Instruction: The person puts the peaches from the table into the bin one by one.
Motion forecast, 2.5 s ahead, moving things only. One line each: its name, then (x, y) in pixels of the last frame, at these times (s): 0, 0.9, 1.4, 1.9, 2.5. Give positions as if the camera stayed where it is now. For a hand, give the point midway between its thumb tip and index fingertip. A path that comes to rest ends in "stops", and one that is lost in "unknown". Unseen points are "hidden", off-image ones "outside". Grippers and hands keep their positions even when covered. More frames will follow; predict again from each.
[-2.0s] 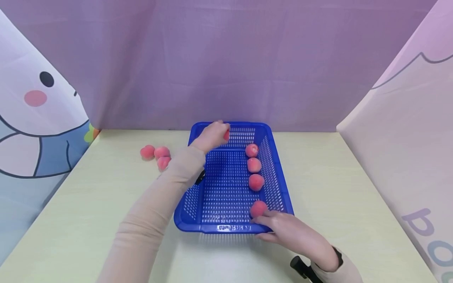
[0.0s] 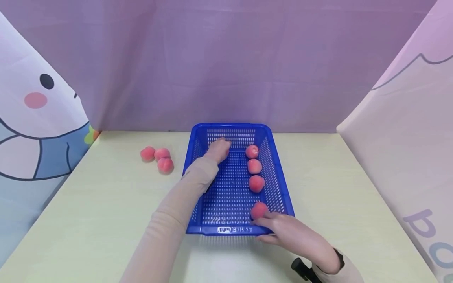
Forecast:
left hand: (226, 149) (228, 149) (230, 148) (236, 147) unknown

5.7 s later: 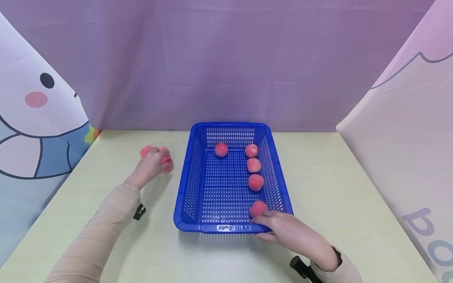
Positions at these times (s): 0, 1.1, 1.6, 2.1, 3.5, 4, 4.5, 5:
pink peach: (166, 165) (166, 164) (167, 163) (167, 163) (174, 150) (186, 143) (202, 141) (215, 143)
left hand: (167, 159) (169, 162) (169, 161) (170, 164) (174, 150) (183, 144) (200, 141) (219, 148)

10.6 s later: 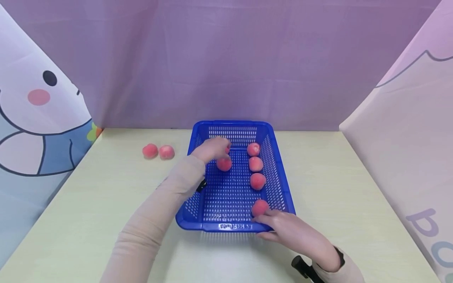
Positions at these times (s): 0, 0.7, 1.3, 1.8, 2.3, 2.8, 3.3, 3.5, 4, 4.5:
left hand: (228, 155) (222, 147) (194, 139) (175, 142) (172, 145) (171, 147) (170, 149) stops

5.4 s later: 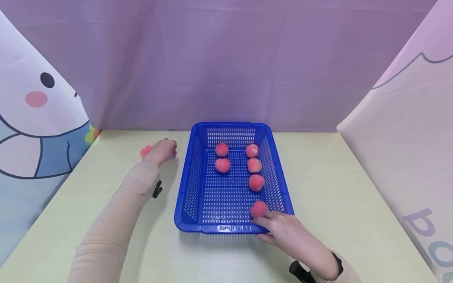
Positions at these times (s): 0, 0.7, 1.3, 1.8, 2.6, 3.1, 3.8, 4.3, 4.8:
pink peach: (171, 153) (168, 149) (171, 148) (178, 148) (200, 154) (213, 158) (226, 167) (229, 172) (229, 177)
left hand: (171, 152) (165, 151) (167, 150) (177, 147) (198, 152) (216, 160) (229, 165) (231, 171) (232, 175)

